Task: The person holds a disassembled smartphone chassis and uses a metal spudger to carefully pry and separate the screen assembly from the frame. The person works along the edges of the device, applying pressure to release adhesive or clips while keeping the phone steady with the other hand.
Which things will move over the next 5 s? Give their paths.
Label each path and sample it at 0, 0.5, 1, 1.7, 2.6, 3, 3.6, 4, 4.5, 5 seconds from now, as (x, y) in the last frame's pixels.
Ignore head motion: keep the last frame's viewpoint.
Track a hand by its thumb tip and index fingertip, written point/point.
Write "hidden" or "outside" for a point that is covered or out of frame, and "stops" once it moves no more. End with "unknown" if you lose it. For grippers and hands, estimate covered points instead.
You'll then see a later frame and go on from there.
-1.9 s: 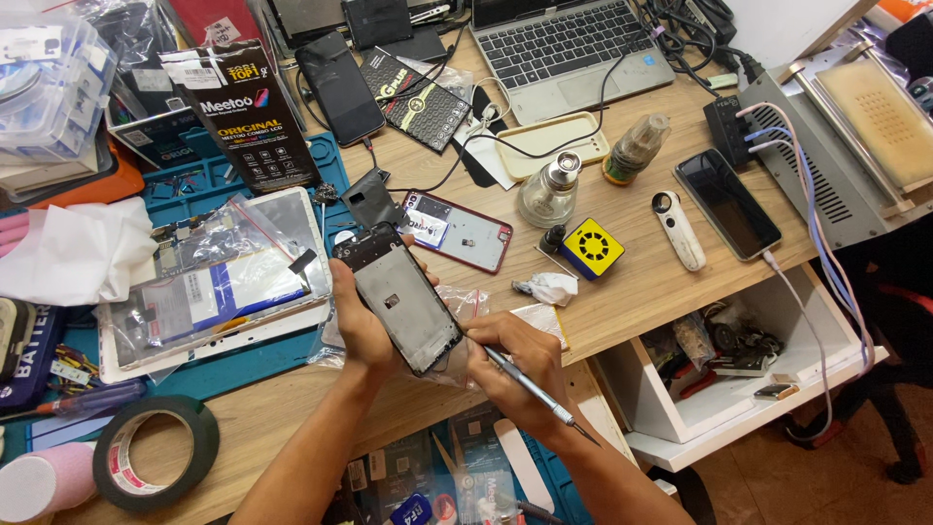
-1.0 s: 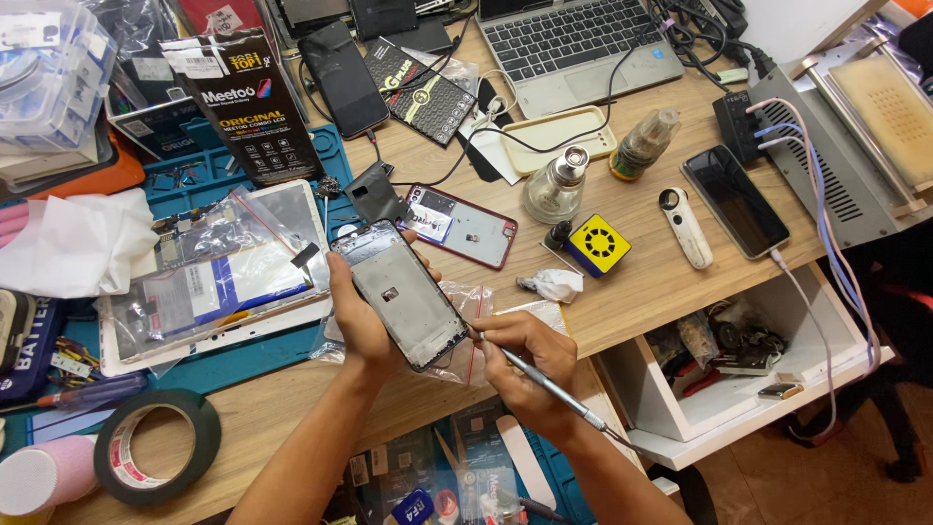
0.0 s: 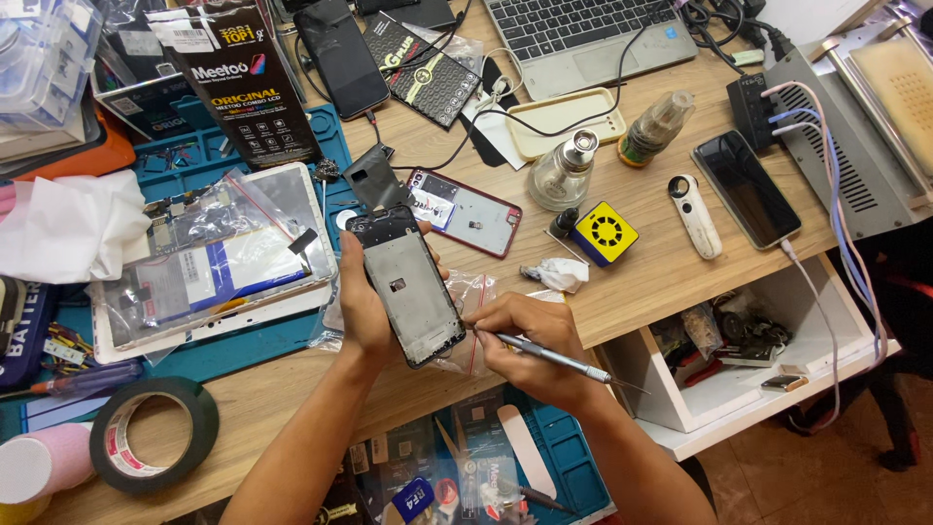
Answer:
metal spudger tool: (554, 357) (555, 356) (557, 359) (562, 359) (558, 377) (554, 377) (549, 381) stops
left hand: (347, 241)/(433, 228) (350, 241)/(434, 231) (351, 250)/(433, 230) (329, 249)/(416, 216) (329, 251)/(415, 225) stops

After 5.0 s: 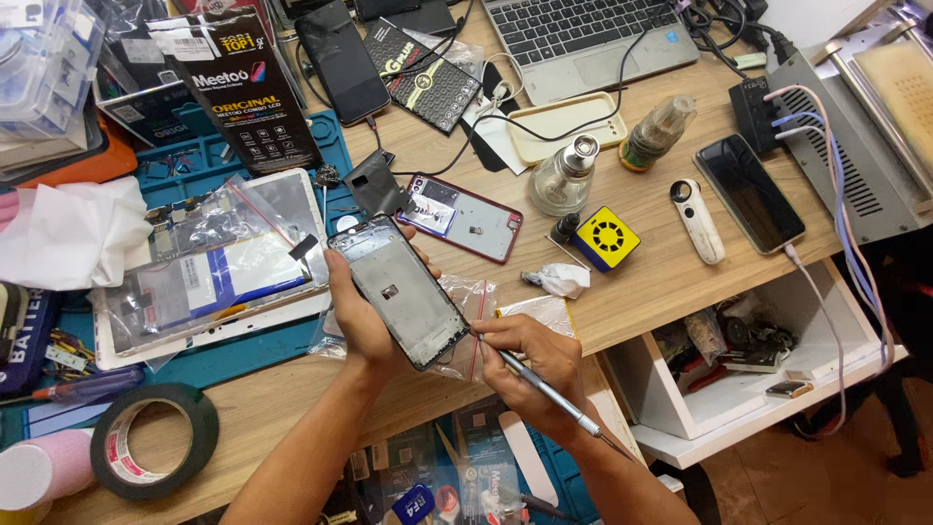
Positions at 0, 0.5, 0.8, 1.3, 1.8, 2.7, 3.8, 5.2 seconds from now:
disassembled smartphone chassis: (397, 292) (398, 291) (397, 292) (402, 294) (413, 298) (434, 314) (400, 296) (436, 324)
metal spudger tool: (550, 392) (545, 393) (546, 393) (542, 391) (532, 378) (509, 318) (520, 355) (552, 290)
left hand: (328, 260)/(411, 235) (328, 260)/(411, 233) (328, 259)/(411, 234) (332, 262)/(415, 235) (349, 263)/(432, 241) (386, 278)/(439, 248) (334, 264)/(419, 232) (398, 266)/(472, 289)
right hand: (486, 353)/(487, 350) (483, 352)/(486, 349) (483, 352)/(485, 346) (481, 349)/(480, 344) (471, 328)/(470, 331) (450, 272)/(449, 277) (455, 315)/(455, 323) (477, 273)/(479, 264)

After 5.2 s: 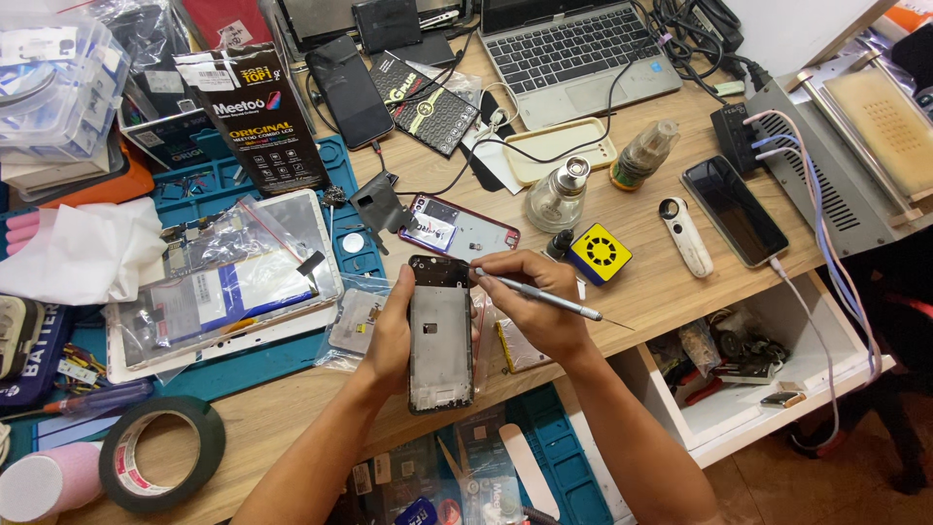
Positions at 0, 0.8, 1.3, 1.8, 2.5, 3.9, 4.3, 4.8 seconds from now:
disassembled smartphone chassis: (440, 332) (438, 330) (432, 327) (426, 320) (414, 312) (400, 302) stops
metal spudger tool: (550, 298) (550, 303) (547, 322) (542, 333) (536, 355) (535, 369) stops
left hand: (404, 278)/(474, 299) (398, 272)/(467, 296) (390, 274)/(456, 292) (381, 264)/(447, 283) (360, 255)/(436, 274) (346, 263)/(418, 268) (345, 269)/(415, 267) (343, 263)/(412, 261)
right hand: (479, 283)/(481, 274) (482, 295)/(482, 294) (477, 310)/(480, 310) (468, 317)/(472, 319) (468, 338)/(472, 341) (467, 350)/(470, 354) stops

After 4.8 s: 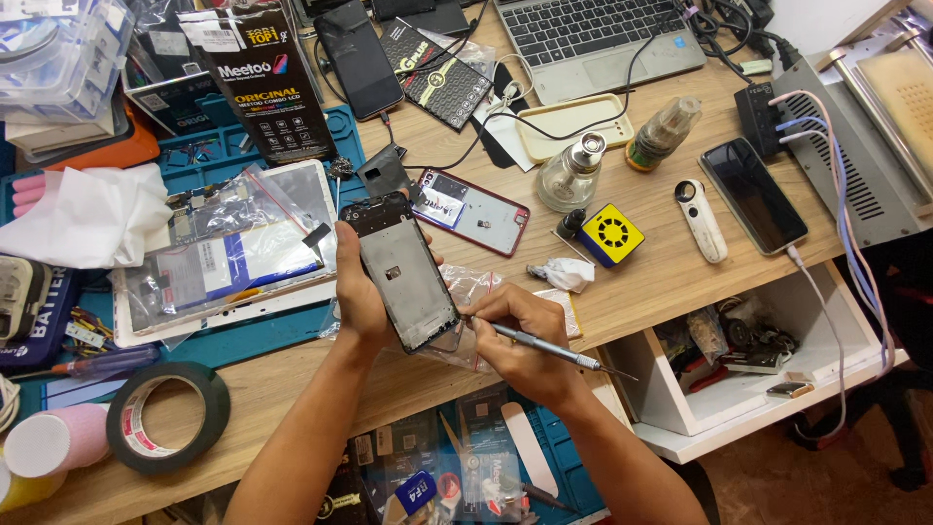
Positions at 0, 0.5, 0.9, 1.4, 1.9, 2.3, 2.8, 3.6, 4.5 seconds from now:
disassembled smartphone chassis: (401, 273) (399, 273) (395, 271) (395, 267) (401, 270) (401, 270) (407, 273) (408, 275) (381, 275)
metal spudger tool: (544, 346) (546, 355) (546, 365) (533, 381) (531, 378) (524, 381) (520, 379) (516, 377) (560, 342)
left hand: (346, 234)/(417, 235) (342, 242)/(417, 237) (318, 241)/(409, 224) (316, 233)/(413, 229) (324, 230)/(422, 235) (332, 234)/(429, 237) (341, 243)/(433, 244) (351, 245)/(429, 248) (312, 240)/(389, 230)
right hand: (474, 324)/(477, 331) (474, 330)/(480, 335) (483, 321)/(485, 328) (476, 328)/(471, 334) (472, 324)/(471, 335) (472, 328)/(472, 342) (471, 328)/(473, 338) (467, 326)/(467, 333) (497, 330)/(502, 318)

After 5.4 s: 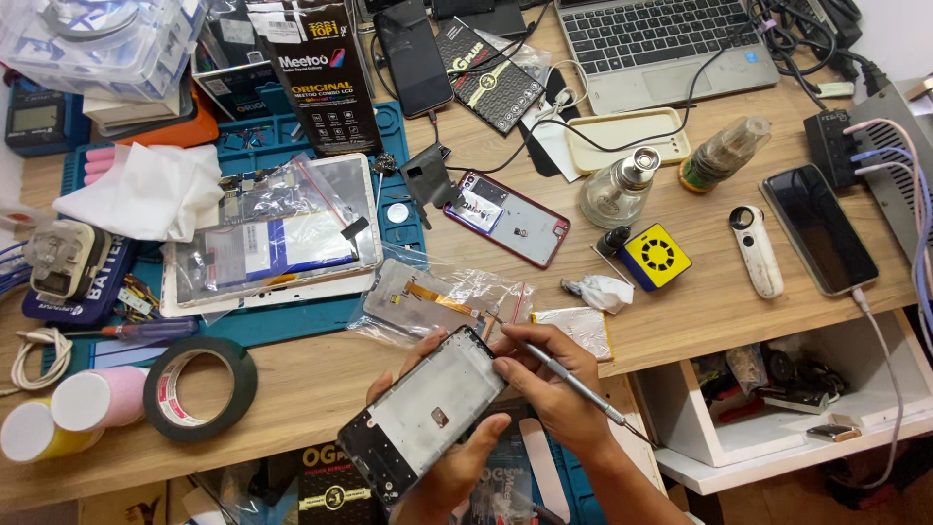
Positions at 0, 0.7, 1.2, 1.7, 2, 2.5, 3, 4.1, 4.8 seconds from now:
disassembled smartphone chassis: (423, 414) (419, 393) (433, 399) (378, 409) (393, 414) (408, 424) (401, 434) stops
metal spudger tool: (569, 378) (541, 375) (543, 375) (478, 347) (486, 317) (545, 396) (524, 412) (517, 413) (515, 419)
left hand: (498, 426)/(397, 375) (487, 403)/(403, 364) (503, 405)/(418, 358) (436, 414)/(353, 388) (463, 422)/(377, 376) (474, 432)/(389, 389) (471, 447)/(377, 404) (469, 442)/(379, 403) (467, 433)/(377, 403)
right hand: (500, 371)/(506, 338) (489, 353)/(483, 340) (494, 357)/(493, 343) (454, 351)/(459, 312) (464, 324)/(468, 287) (497, 380)/(486, 368) (476, 395)/(473, 379) (468, 391)/(463, 381) (464, 391)/(462, 380)

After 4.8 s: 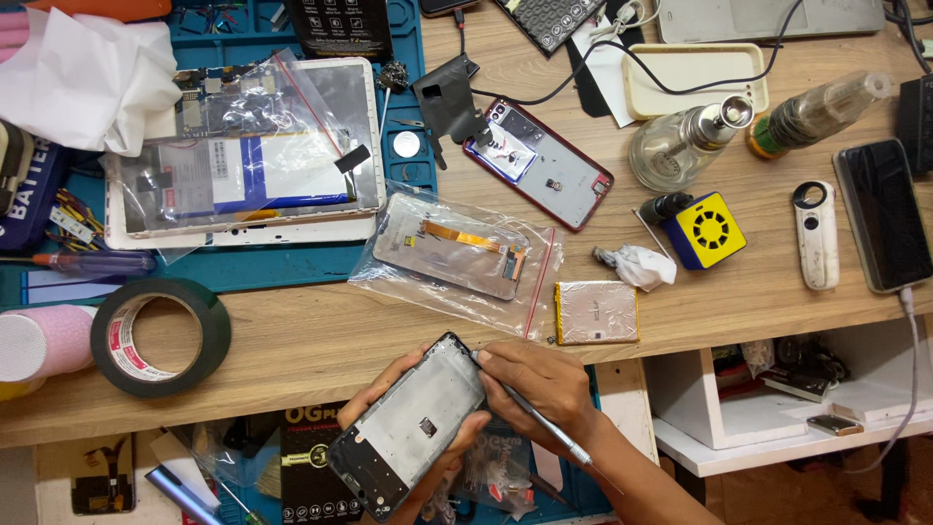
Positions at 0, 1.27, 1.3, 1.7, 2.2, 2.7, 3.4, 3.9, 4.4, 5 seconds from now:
metal spudger tool: (542, 420) (545, 400) (545, 400) (546, 399) (540, 403) (550, 383) stops
left hand: (481, 424)/(379, 387) (485, 419)/(401, 365) (485, 420)/(398, 366) (484, 419)/(413, 366) (481, 425)/(382, 389) (478, 418)/(419, 363) (479, 418)/(408, 362) (479, 423)/(398, 364) (479, 419)/(410, 361) (477, 419)/(415, 359)

